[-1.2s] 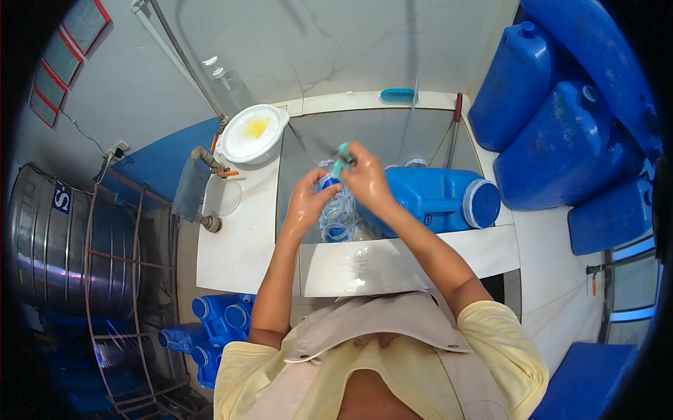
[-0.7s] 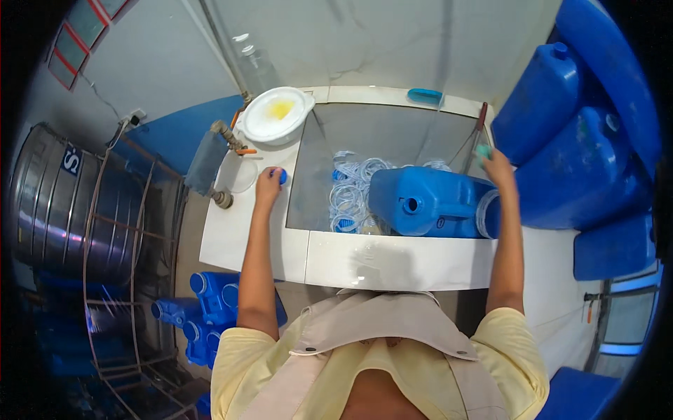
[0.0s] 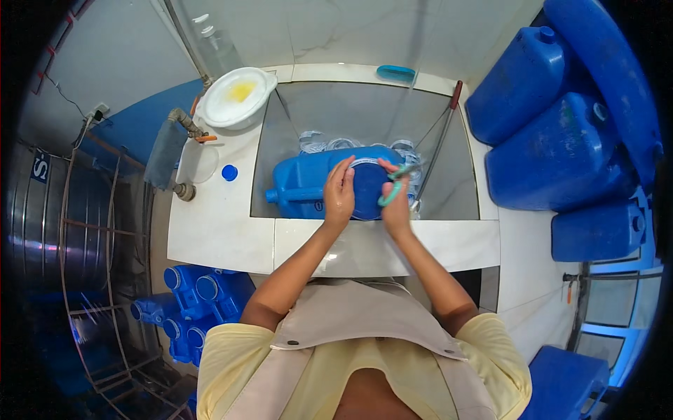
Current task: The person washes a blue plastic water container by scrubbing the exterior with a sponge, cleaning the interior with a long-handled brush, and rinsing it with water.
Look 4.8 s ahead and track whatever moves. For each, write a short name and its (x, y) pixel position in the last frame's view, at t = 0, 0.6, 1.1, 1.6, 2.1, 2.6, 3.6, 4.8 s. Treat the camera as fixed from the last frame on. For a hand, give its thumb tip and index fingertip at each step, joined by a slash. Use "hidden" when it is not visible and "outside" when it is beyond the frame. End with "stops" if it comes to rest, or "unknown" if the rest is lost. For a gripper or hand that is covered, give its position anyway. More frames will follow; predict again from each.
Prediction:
teal-handled scissors: (397, 181) (329, 144) (412, 181) (336, 155) (376, 176) (307, 165) (331, 117) (354, 97)
large round blue lid: (367, 189) (354, 190) (356, 189) (351, 191) (352, 190) (352, 194) (305, 147) (239, 87)
clear printed plastic seal: (366, 161) (328, 194) (331, 178) (371, 208) (355, 163) (373, 209) (294, 121) (347, 116)
left hand: (352, 168)/(353, 158) (330, 197)/(326, 199) (333, 182)/(329, 180) (345, 203)/(339, 193) (348, 185)/(331, 164) (344, 200)/(343, 201) (297, 129)/(294, 127) (237, 103)/(232, 101)
right hand: (384, 177)/(388, 165) (325, 149)/(329, 154) (398, 179)/(396, 166) (330, 165)/(337, 155) (364, 170)/(372, 162) (304, 171)/(313, 176) (323, 130)/(331, 123) (355, 102)/(358, 97)

